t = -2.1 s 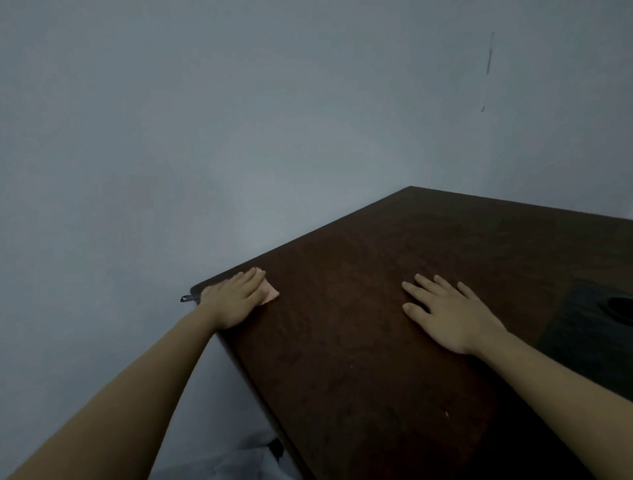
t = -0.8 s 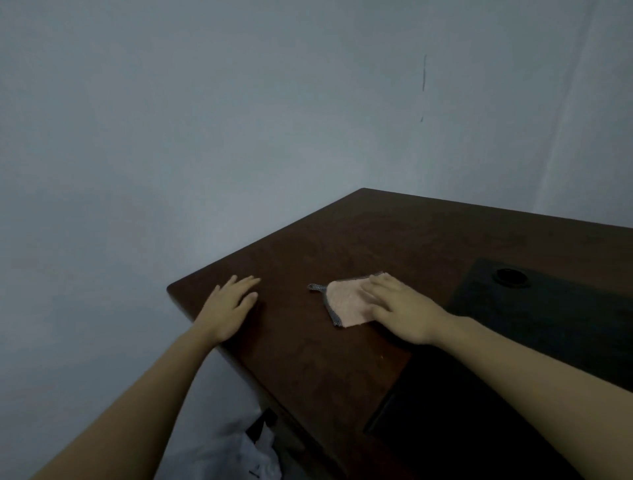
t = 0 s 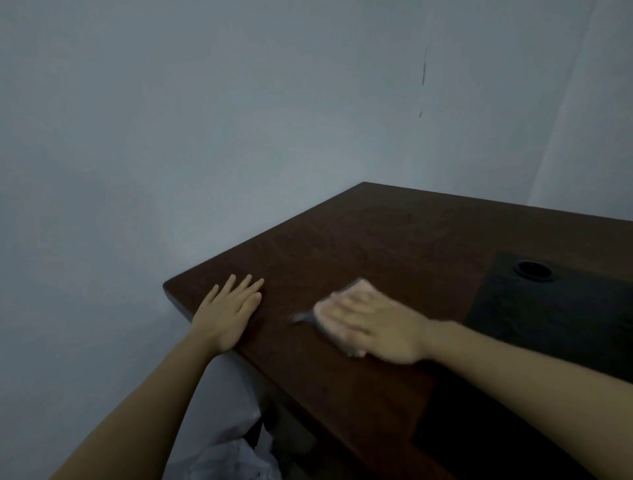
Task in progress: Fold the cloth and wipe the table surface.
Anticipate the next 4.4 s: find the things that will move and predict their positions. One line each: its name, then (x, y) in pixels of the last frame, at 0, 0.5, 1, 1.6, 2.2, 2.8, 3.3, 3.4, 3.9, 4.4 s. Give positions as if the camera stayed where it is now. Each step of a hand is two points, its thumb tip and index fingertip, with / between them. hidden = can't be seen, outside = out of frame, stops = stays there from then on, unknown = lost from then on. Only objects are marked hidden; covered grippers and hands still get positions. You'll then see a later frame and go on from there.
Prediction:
pink cloth with gray trim: (351, 317) (320, 327) (361, 280) (413, 280) (468, 303) (426, 383) (459, 389) (491, 436) (519, 342) (575, 348)
left hand: (259, 293)/(262, 277) (253, 292)/(265, 279) (251, 291)/(266, 279) (246, 292)/(264, 278) (250, 289)/(263, 279) (287, 291)/(292, 277) (348, 331)/(349, 308) (352, 331)/(349, 310) (378, 345)/(377, 326) (369, 338)/(379, 325)
right hand: (340, 319)/(325, 298) (304, 339)/(289, 311) (339, 282)/(334, 267) (388, 279)/(385, 263) (460, 301)/(436, 273) (415, 403)/(385, 354) (437, 407)/(411, 356) (477, 473)/(429, 396) (488, 351)/(470, 315) (558, 351)/(518, 308)

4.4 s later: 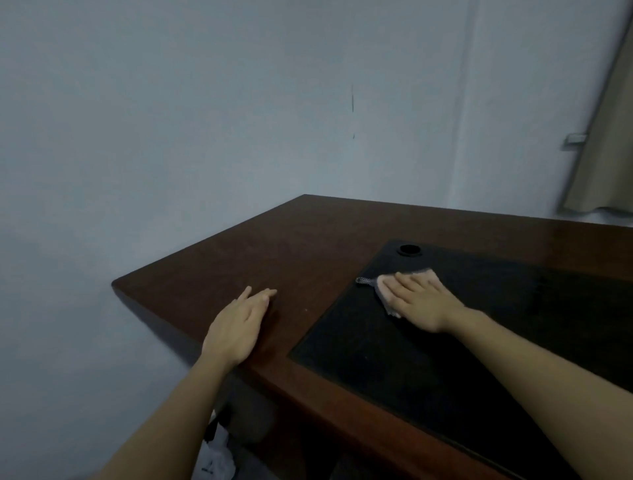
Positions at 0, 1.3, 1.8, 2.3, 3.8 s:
pink cloth with gray trim: (408, 291) (350, 321) (378, 348) (417, 399) (537, 461)
left hand: (264, 293)/(278, 289) (257, 290)/(274, 286) (258, 292)/(277, 288) (320, 295)/(328, 291) (358, 308)/(365, 306)
right hand: (387, 289)/(383, 273) (331, 332)/(322, 307) (367, 359)/(347, 327) (405, 424)/(376, 373) outside/(475, 416)

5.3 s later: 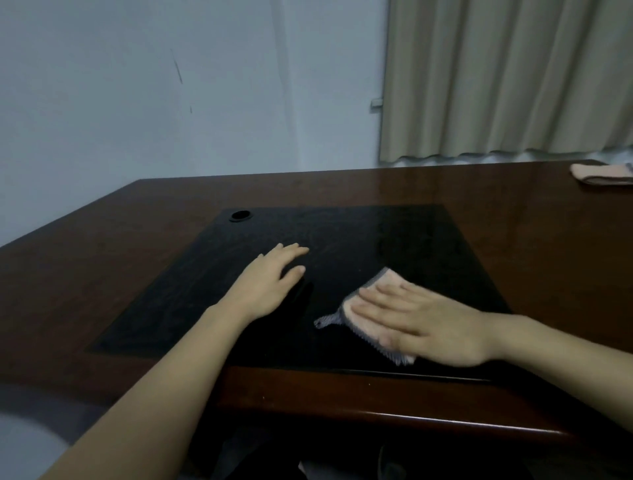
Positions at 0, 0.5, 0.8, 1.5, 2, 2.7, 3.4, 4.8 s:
pink cloth with gray trim: (386, 315) (358, 276) (399, 331) (417, 353) (397, 304) (417, 282) (469, 284) (455, 282)
left hand: (301, 266)/(307, 245) (299, 276)/(307, 258) (295, 276)/(306, 259) (301, 273)/(306, 262) (307, 277)/(306, 261) (306, 276)/(311, 262) (302, 277)/(308, 263) (357, 267)/(361, 252)
right hand: (380, 332)/(353, 298) (341, 287)/(332, 262) (398, 352)/(365, 314) (416, 381)/(380, 332) (373, 317)/(363, 284) (390, 288)/(387, 261) (446, 292)/(435, 263) (440, 291)/(418, 266)

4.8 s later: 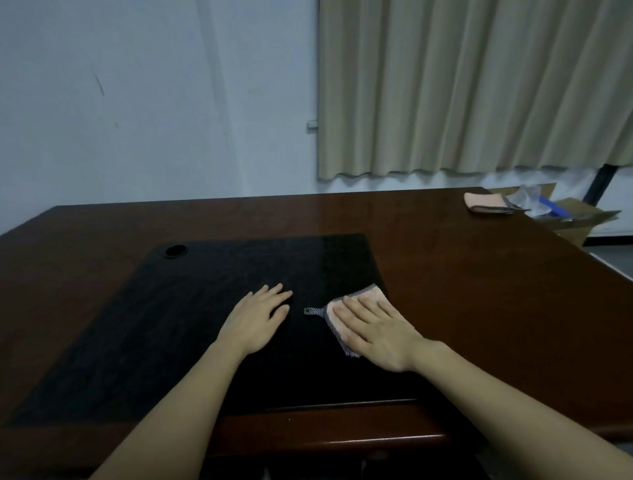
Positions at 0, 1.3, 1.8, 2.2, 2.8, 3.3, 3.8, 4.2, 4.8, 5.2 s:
pink cloth with gray trim: (362, 318) (364, 346) (346, 320) (364, 286) (376, 305) (392, 345) (362, 348) (423, 339) (490, 364) (398, 365)
left hand: (287, 304)/(291, 288) (286, 305)/(291, 288) (286, 303)/(291, 288) (285, 303)/(290, 287) (285, 301)/(289, 287) (284, 301)/(288, 289) (285, 301)/(288, 289) (283, 298)/(286, 283) (326, 306)/(330, 298) (321, 295)/(325, 286)
right hand: (347, 330)/(337, 301) (355, 365)/(336, 327) (330, 335)/(322, 303) (344, 287)/(344, 269) (366, 316)/(351, 289) (384, 357)/(364, 326) (345, 362)/(333, 326) (414, 353)/(393, 312) (470, 373)/(460, 332) (381, 378)/(369, 339)

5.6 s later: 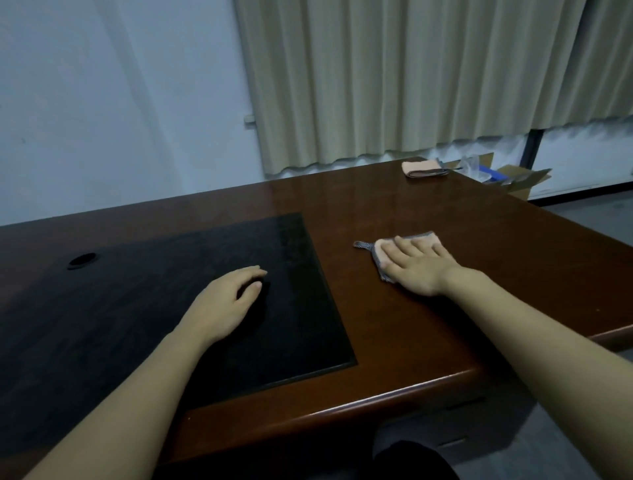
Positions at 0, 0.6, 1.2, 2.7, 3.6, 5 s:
pink cloth with gray trim: (408, 256) (427, 242) (441, 251) (496, 248) (468, 311) (448, 240)
left hand: (257, 282)/(265, 271) (256, 282)/(265, 270) (256, 281)/(264, 270) (376, 262)/(382, 249) (378, 267)/(380, 252) (397, 245)/(404, 232)
right hand: (382, 258)/(385, 239) (395, 238)/(403, 226) (409, 249)/(415, 236) (475, 246)/(473, 229) (467, 324)/(448, 287) (444, 239)/(438, 223)

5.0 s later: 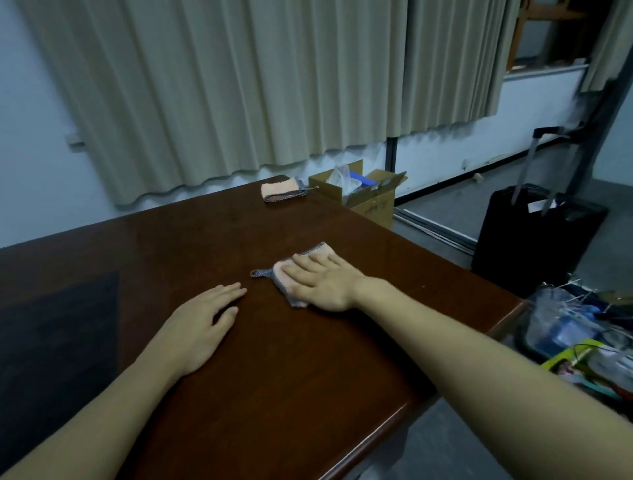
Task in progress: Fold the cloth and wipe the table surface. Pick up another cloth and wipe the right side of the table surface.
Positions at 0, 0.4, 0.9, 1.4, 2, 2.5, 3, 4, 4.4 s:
pink cloth with gray trim: (307, 273) (439, 279) (442, 389) (340, 290) (283, 226) (276, 197) (251, 190) stops
pink cloth with gray trim: (282, 190) (282, 190) (282, 190) (282, 190) (282, 190) (282, 190) (279, 190) (262, 203) (275, 192)
left hand: (235, 303)/(246, 282) (236, 304)/(247, 283) (235, 305)/(245, 286) (235, 303)/(246, 284) (226, 266)/(234, 259) (233, 228)/(238, 220) (200, 220)/(207, 211) (185, 222)/(190, 211) (187, 211)/(190, 206)
right hand: (289, 284)/(287, 262) (407, 269)/(408, 251) (415, 339)/(399, 291) (344, 293)/(341, 266) (295, 251)/(295, 233) (294, 219)/(291, 212) (277, 198)/(278, 196) (247, 204)/(253, 195) (260, 193)/(269, 185)

